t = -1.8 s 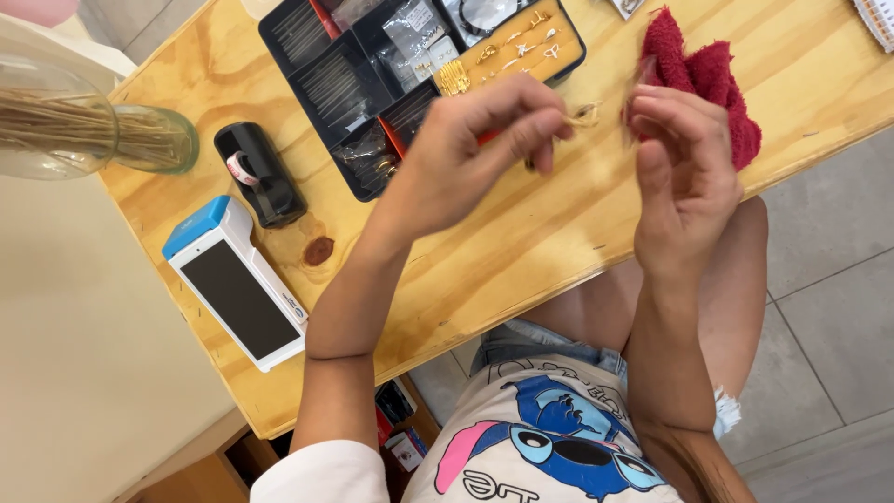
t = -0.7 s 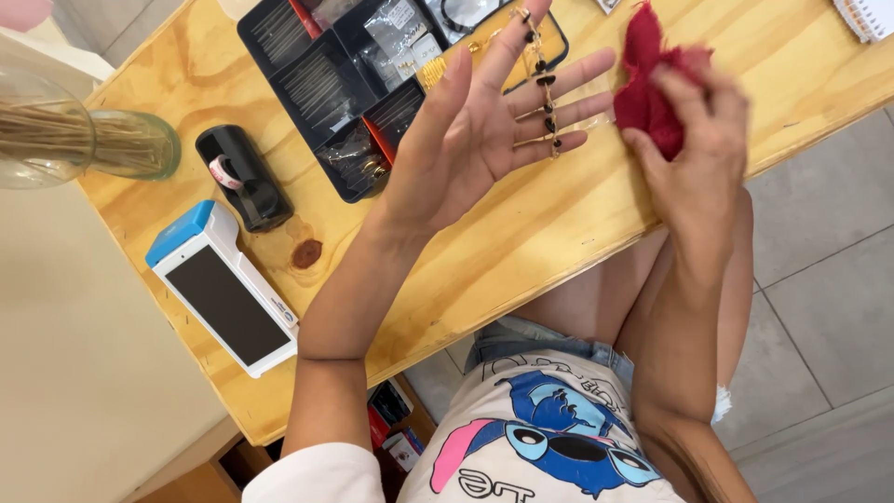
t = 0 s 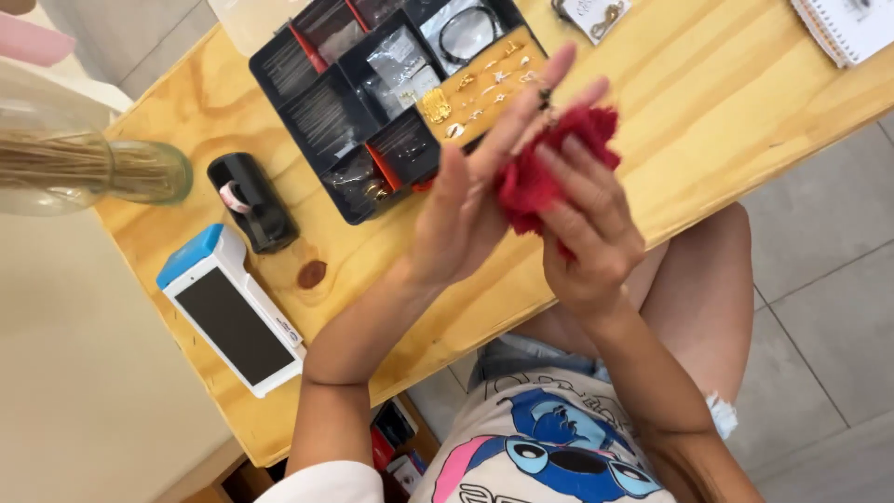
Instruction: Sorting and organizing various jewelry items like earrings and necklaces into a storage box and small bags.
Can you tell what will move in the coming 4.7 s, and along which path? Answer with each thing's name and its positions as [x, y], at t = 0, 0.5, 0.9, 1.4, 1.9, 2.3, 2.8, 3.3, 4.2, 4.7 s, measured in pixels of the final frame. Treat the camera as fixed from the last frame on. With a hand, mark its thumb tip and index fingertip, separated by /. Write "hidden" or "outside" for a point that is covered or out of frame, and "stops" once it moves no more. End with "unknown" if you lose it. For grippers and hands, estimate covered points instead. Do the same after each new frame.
gold chain bracelet with black beads: [545, 98] [508, 149] [600, 163] [564, 191] [590, 197] [590, 197] [590, 197] [590, 197] [590, 197] [527, 203]
red cloth: [556, 165] [676, 111] [688, 108] stops
small clear plastic bag: [575, 124] [575, 124] [575, 124] [575, 124] [587, 128] [634, 159] [649, 167] [666, 158] [585, 128] [522, 97]
left hand: [464, 140]/[573, 55] [487, 76]/[489, 142] [544, 137]/[547, 182] [528, 151]/[549, 124] [577, 129]/[561, 127] [574, 152]/[590, 149] [569, 162]/[564, 150] [616, 149]/[613, 142] [552, 77]/[528, 46] [512, 56]/[513, 36]
right hand: [554, 195]/[531, 170] [649, 124]/[692, 84] [597, 164]/[609, 154] [578, 185]/[599, 157] [643, 161]/[648, 153] [585, 169]/[626, 134] [628, 139]/[627, 133] [633, 136]/[625, 115] [538, 199]/[572, 144] [572, 196]/[562, 176]

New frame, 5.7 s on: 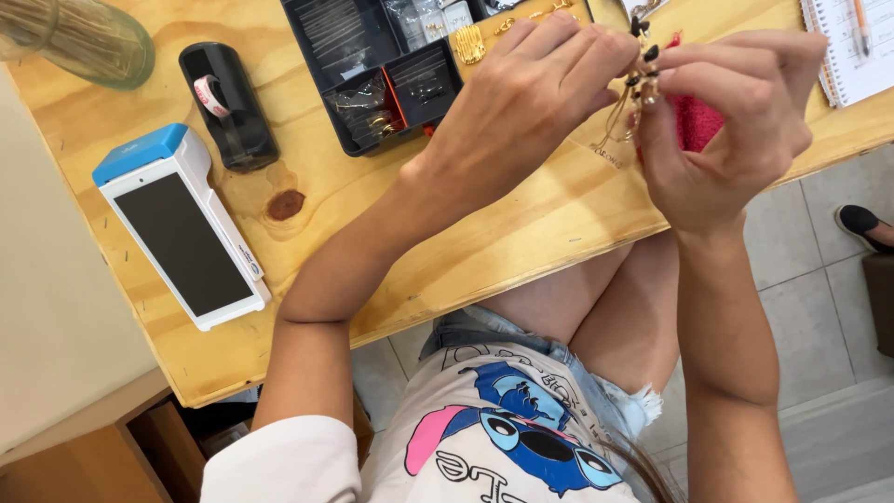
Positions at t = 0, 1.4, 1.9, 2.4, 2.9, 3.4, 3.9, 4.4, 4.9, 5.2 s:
gold chain bracelet with black beads: [637, 87] [638, 95] [601, 113] [650, 128] [615, 152] [574, 158] [559, 162] [567, 160] [541, 158] [555, 175]
small clear plastic bag: [631, 42] [652, 73] [622, 91] [637, 97] [630, 125] [638, 118] [628, 132] [636, 120] [620, 127] [619, 138]
left hand: [625, 77]/[620, 68] [611, 54]/[627, 45] [625, 109]/[607, 69] [616, 118]/[626, 103] [605, 115]/[632, 94] [621, 94]/[625, 93] [579, 117]/[593, 131] [599, 122]/[588, 131] [620, 145]/[586, 130] [603, 147]/[601, 145]
right hand: [669, 64]/[666, 79] [632, 95]/[691, 48] [608, 108]/[633, 92] [602, 126]/[627, 76] [598, 141]/[631, 92] [604, 145]/[650, 84] [579, 156]/[644, 82] [598, 151]/[592, 143] [611, 151]/[591, 156] [699, 131]/[608, 70]

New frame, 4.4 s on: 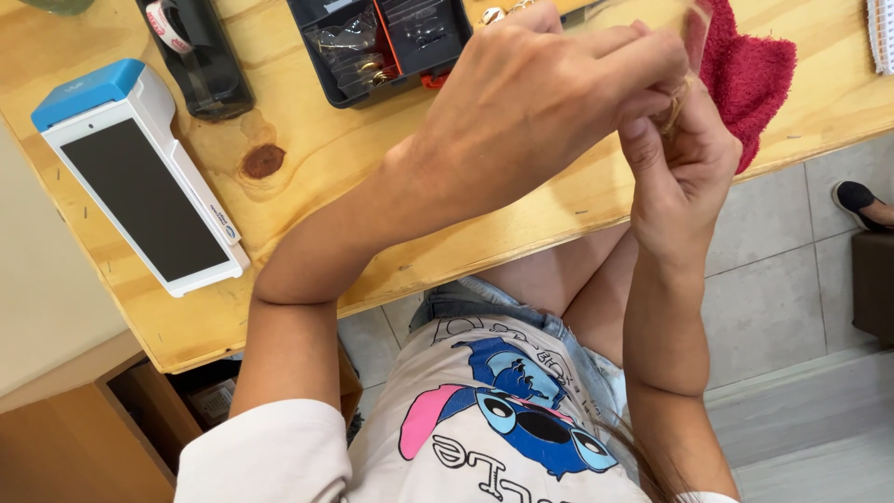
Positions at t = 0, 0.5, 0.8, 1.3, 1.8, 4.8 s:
gold chain bracelet with black beads: [670, 109] [654, 95] [651, 120] [674, 104] [687, 95] outside
small clear plastic bag: [684, 70] [666, 77] [663, 91] [689, 61] [736, 36] outside
left hand: [642, 71]/[629, 81] [665, 100]/[626, 80] [650, 101]/[647, 99] [685, 102]/[645, 96] [699, 10]/outside unknown
right hand: [632, 107]/[623, 98] [648, 108]/[619, 113] [755, 87]/[647, 9] [727, 67]/[707, 58] [777, 59]/[854, 7] outside

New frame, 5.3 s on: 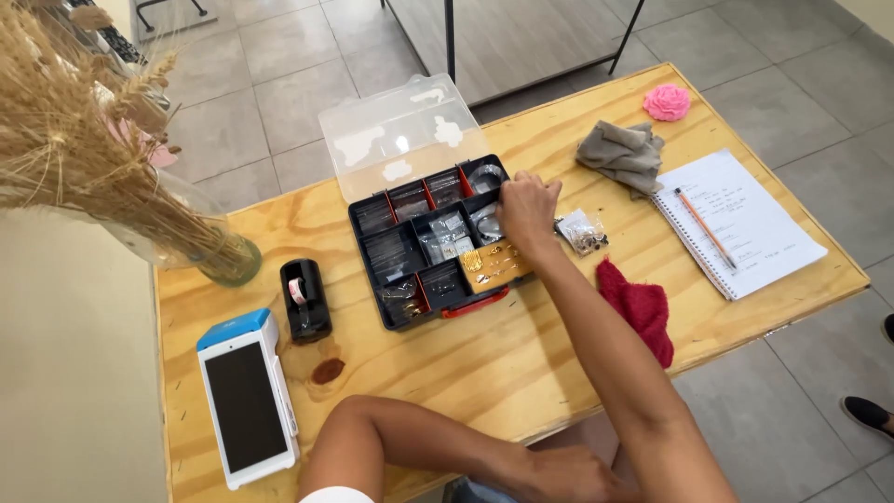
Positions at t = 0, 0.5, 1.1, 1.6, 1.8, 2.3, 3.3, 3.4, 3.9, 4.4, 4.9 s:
black cord bracelet with metal plate: hidden [554, 287] hidden hidden hidden hidden hidden hidden hidden [562, 303] [560, 250]
small bag with white handwritten label: hidden [565, 278] [597, 293] [615, 290] [616, 290] [584, 287] [570, 303] [563, 297] [603, 286] [585, 300] [573, 299]
left hand: outside/[648, 502] [551, 272]/[542, 239] [570, 304]/[573, 258] [575, 334]/[570, 318] [571, 320]/[554, 317] [563, 292]/[562, 277] [535, 309]/[552, 306] [522, 298]/[545, 301] [593, 316]/[605, 310] [580, 306]/[547, 294] [523, 226]/[568, 213]
right hand: [506, 205]/[508, 206] [593, 269]/[613, 256] [594, 320]/[597, 316] [613, 304]/[623, 319] [629, 316]/[638, 328] [618, 304]/[604, 313] [592, 309]/[595, 309] [597, 311]/[598, 310] [614, 317]/[607, 315] [569, 324]/[570, 308] [606, 312]/[637, 275]

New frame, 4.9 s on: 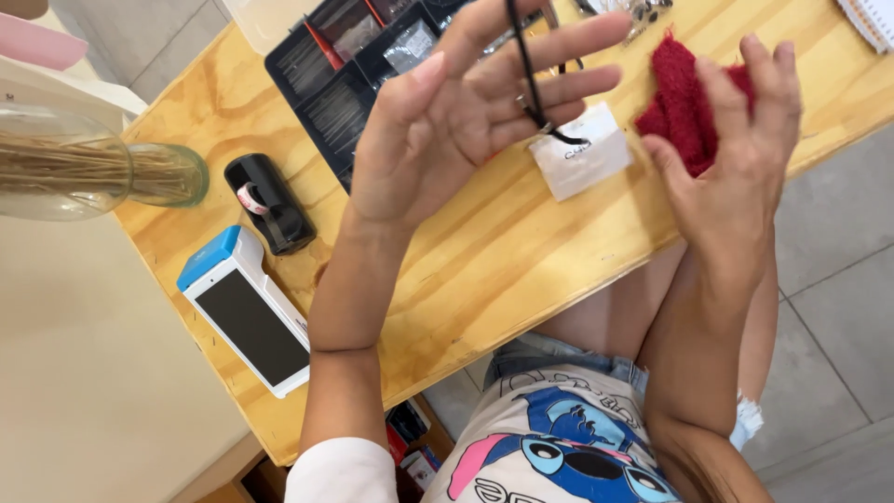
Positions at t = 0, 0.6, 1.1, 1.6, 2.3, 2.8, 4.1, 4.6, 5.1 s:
red cloth: [691, 105] [601, 120] [627, 193] [565, 183] [702, 114] [580, 183] [721, 127] stops
black cord bracelet with metal plate: [538, 84] [579, 104] [600, 114] [571, 58] [553, 121] hidden [634, 179] [714, 164] [690, 217]
small bag with white handwritten label: [581, 151] [581, 151] [581, 151] [581, 151] [581, 151] [581, 151] [581, 151] [604, 150] [727, 128]
left hand: [444, 65]/[535, 3] [571, 178]/[610, 139] [637, 192]/[663, 154] [563, 173]/[590, 157] [554, 100]/[574, 139] [587, 170]/[581, 191] [608, 167]/[634, 151] [585, 202]/[569, 155] [628, 183]/[610, 176]
right hand: [643, 136]/[695, 65] [609, 164]/[600, 108] [651, 205]/[647, 155] [607, 201]/[572, 145] [715, 113]/[722, 84] [584, 190]/[576, 153] [648, 177]/[669, 154] [756, 145]/[768, 141] [742, 204]/[725, 196]

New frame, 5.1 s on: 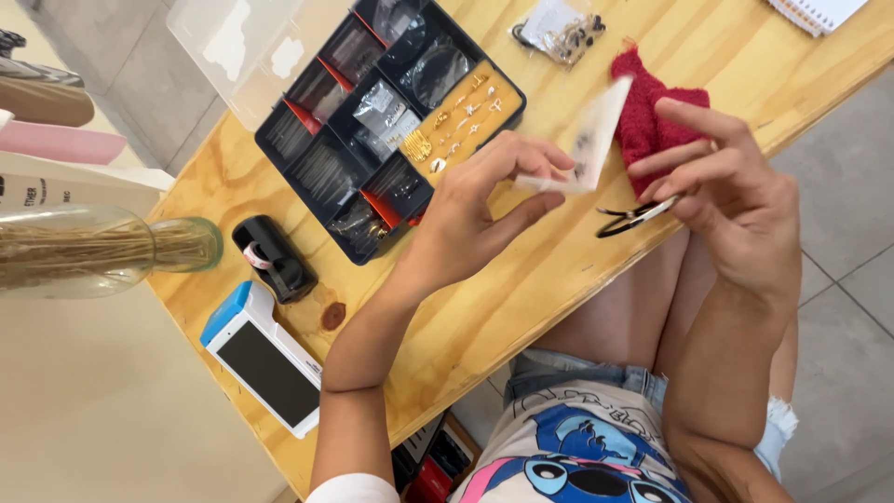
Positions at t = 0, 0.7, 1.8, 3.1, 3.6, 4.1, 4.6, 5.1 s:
black cord bracelet with metal plate: [637, 217] [652, 241] [634, 225] [549, 154] [530, 149] [518, 185] [520, 167] [541, 164]
small bag with white handwritten label: [587, 142] [600, 233] [539, 178] [522, 189] [524, 183] [508, 179] [506, 159] [502, 145]
left hand: [561, 194]/[543, 191] [568, 218]/[579, 174] [518, 182]/[534, 159] [497, 181]/[500, 196] [496, 186]/[497, 190] [484, 205]/[489, 210] [509, 192]/[531, 186] [515, 174]/[528, 161]
right hand: [679, 198]/[666, 193] [665, 211]/[643, 203] [702, 219]/[701, 194] [529, 109]/[539, 109] [511, 154]/[495, 140] [537, 161]/[514, 163] [540, 125]/[531, 126] [555, 120]/[561, 117]

